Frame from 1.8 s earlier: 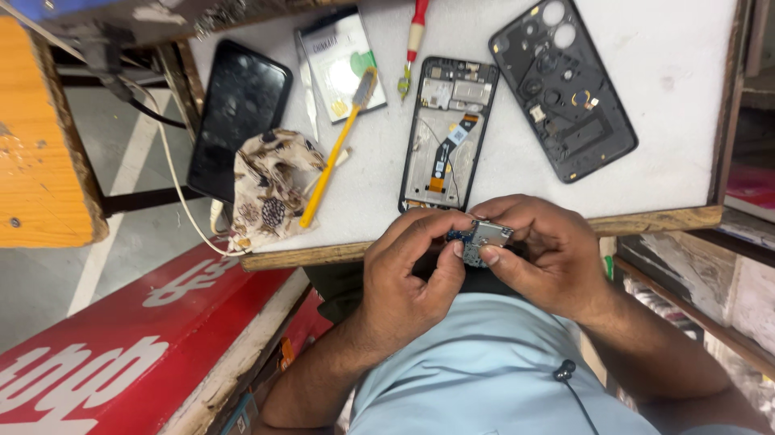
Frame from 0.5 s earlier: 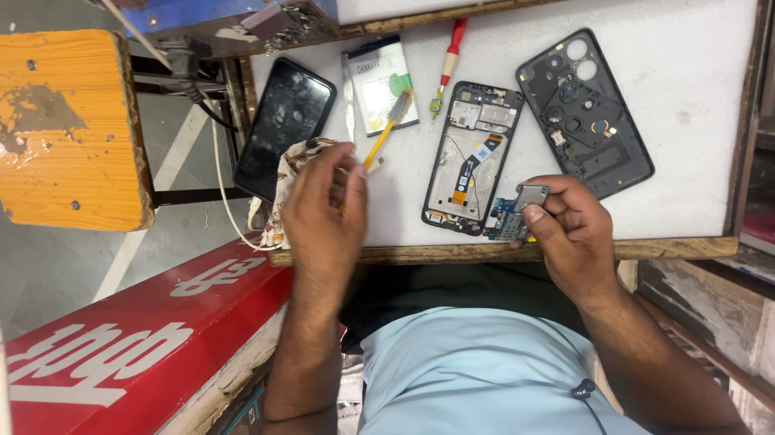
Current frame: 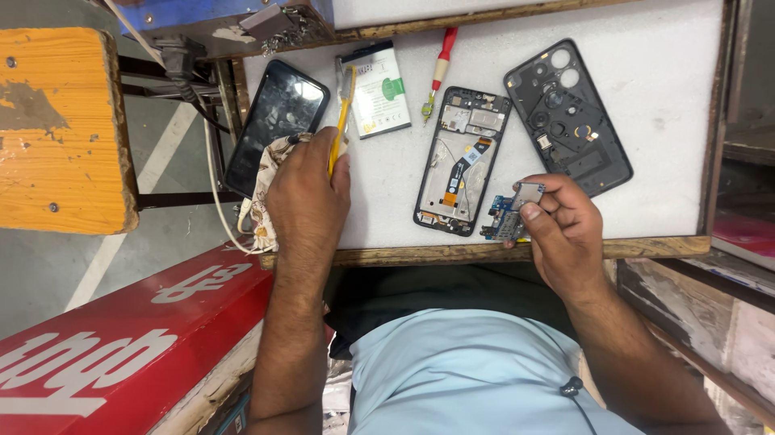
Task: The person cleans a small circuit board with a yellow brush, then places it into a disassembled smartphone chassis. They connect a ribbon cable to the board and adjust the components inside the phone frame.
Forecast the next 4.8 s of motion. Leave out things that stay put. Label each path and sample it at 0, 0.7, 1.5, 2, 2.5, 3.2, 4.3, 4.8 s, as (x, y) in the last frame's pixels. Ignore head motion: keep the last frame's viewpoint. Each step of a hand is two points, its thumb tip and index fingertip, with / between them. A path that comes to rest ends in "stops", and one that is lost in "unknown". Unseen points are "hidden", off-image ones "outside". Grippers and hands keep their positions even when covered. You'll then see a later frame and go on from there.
small blue circuit board with copper shield: (511, 214) (512, 211) (505, 203) (501, 207) (501, 207) (499, 212) (507, 215) (486, 209)
yellow brush: (340, 127) (347, 142) stops
left hand: (352, 162)/(331, 135) (440, 191)/(436, 182) (468, 224)/(468, 209) (471, 220)/(466, 210) (472, 219)/(466, 209) (472, 228)/(465, 202) (483, 227)/(475, 224) (455, 220)/(456, 222)
right hand: (530, 207)/(524, 186) (512, 214)/(503, 187) (494, 221)/(488, 186) (489, 224)/(489, 187) (489, 224)/(487, 188) (495, 229)/(491, 204) (504, 228)/(495, 202) (526, 207)/(518, 172)

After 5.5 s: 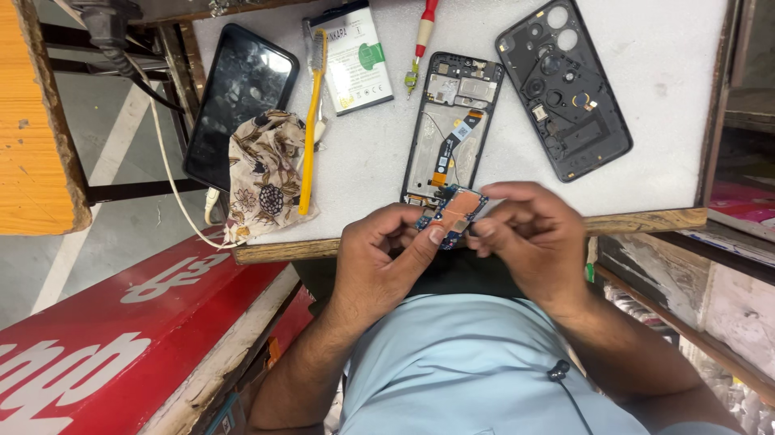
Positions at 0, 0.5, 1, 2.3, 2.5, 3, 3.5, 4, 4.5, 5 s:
small blue circuit board with copper shield: (454, 215) (388, 160) stops
thin black antenna wire: (447, 146) (447, 146) (447, 146) (431, 133) (463, 169) (468, 170) (482, 169) (479, 161) (499, 150) (499, 150)
left hand: (436, 232)/(438, 224) (386, 201)/(360, 171) (399, 182)/(399, 148) (376, 174)/(380, 158) (421, 212)/(421, 193) (466, 221)/(459, 207) (458, 224)/(458, 210) (459, 225)/(460, 211) (387, 190)/(367, 156) (379, 189)/(365, 140)
right hand: (492, 224)/(492, 197) (621, 226)/(649, 163) (579, 239)/(565, 215) (440, 143)/(450, 135) (473, 148)/(478, 143) (490, 156)/(496, 158) (496, 138)/(506, 131) (483, 135)/(499, 125) (497, 147)/(511, 132) (486, 193)/(493, 152)

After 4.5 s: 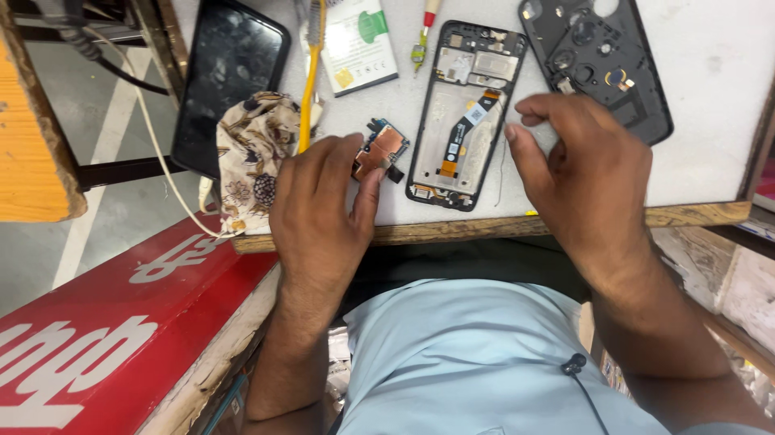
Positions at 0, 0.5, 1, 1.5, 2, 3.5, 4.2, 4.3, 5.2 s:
small blue circuit board with copper shield: (380, 150) (380, 145) (501, 65) (490, 65) (446, 72) (481, 174) stops
open smartphone chassis: (466, 116) (466, 116) (466, 116) (466, 116) (430, 132) (473, 213) (472, 221) stops
left hand: (385, 176)/(362, 139) (376, 176)/(359, 123) (456, 89)/(504, 11) (476, 166)/(463, 92) (459, 219)/(446, 165) (451, 207)/(461, 162) (452, 209)/(455, 157) (458, 214)/(452, 159) (461, 209)/(453, 153)
right hand: (509, 128)/(525, 110) (494, 179)/(504, 133) (500, 176)/(507, 149) (507, 182)/(516, 149) (525, 188)/(518, 144) (521, 155)/(451, 131) (486, 217)/(455, 128) (485, 218)/(457, 130) (473, 214)/(452, 130)

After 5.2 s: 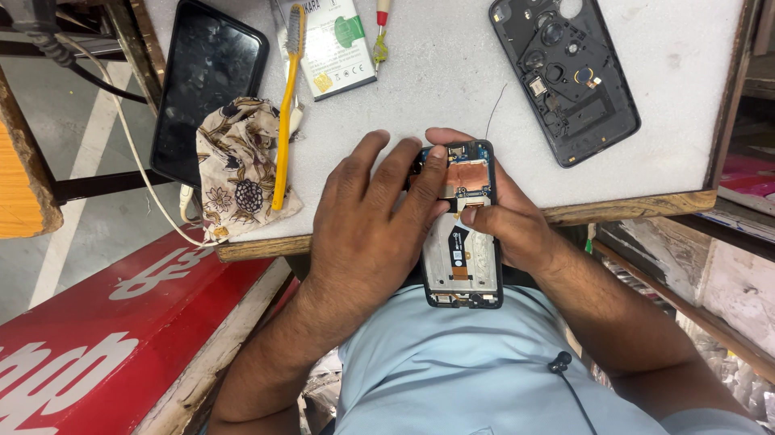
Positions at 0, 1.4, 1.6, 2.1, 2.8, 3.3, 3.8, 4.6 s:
small blue circuit board with copper shield: (464, 175) (457, 171) (432, 114) (468, 148) (450, 140) (453, 138) (448, 137) (429, 142)
open smartphone chassis: (459, 224) (443, 202) (413, 157) (441, 166) (407, 158) (410, 156) (404, 156) (384, 156)
left hand: (450, 208)/(440, 152) (424, 164)/(427, 132) (415, 109)/(422, 86) (452, 146)/(460, 94) (422, 206)/(424, 159) (431, 206)/(440, 162) (424, 191)/(441, 160) (402, 201)/(424, 169)
right hand: (463, 213)/(439, 131) (498, 180)/(452, 134) (569, 157)/(546, 114) (497, 197)/(483, 175) (514, 179)/(509, 166) (470, 198)/(463, 170) (469, 197)/(451, 168) (465, 209)/(440, 177)

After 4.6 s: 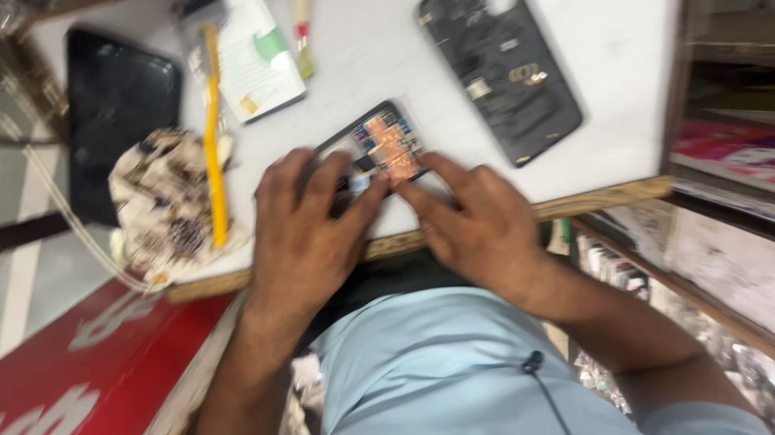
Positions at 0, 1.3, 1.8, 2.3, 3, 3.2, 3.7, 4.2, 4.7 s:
small blue circuit board with copper shield: (389, 146) (418, 122) stops
open smartphone chassis: (345, 164) (383, 153) (369, 157) (366, 150) stops
thin black antenna wire: (451, 130) (451, 130) (455, 164) (459, 201) (415, 171) (410, 174) (410, 175) (409, 181) (356, 283)
left hand: (365, 212)/(382, 178) (404, 202)/(386, 137) (290, 212)/(286, 191) (454, 241)/(433, 205) (391, 194)/(386, 184) (393, 193)/(385, 183) (393, 194)/(386, 185) (395, 198)/(387, 193) (354, 296)/(343, 282)
right hand: (433, 213)/(400, 185) (481, 132)/(482, 104) (441, 86)/(457, 78) (493, 174)/(485, 176) (449, 165)/(447, 148) (432, 161)/(433, 145) (432, 161)/(431, 145) (429, 166)/(430, 151) (366, 271)/(366, 265)

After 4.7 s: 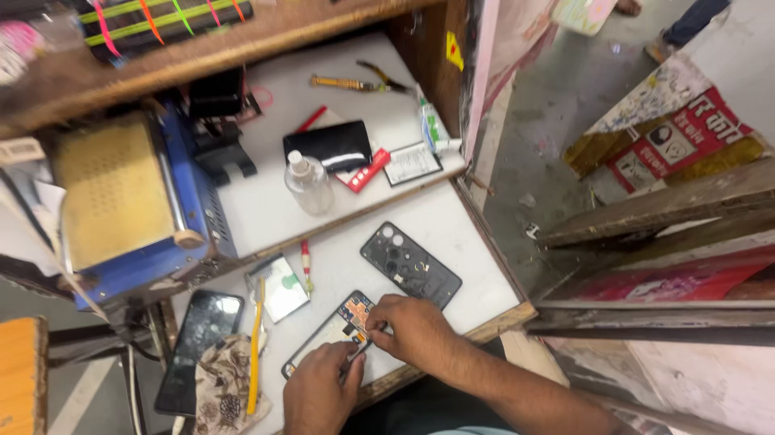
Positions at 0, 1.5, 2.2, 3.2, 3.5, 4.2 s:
thin black antenna wire: (364, 347) (421, 267) stops
left hand: (363, 356)/(354, 345) (396, 292)/(407, 273) (400, 288)/(404, 270) (410, 279)/(404, 268) stops
right hand: (375, 333)/(375, 328) (430, 260)/(432, 251) stops

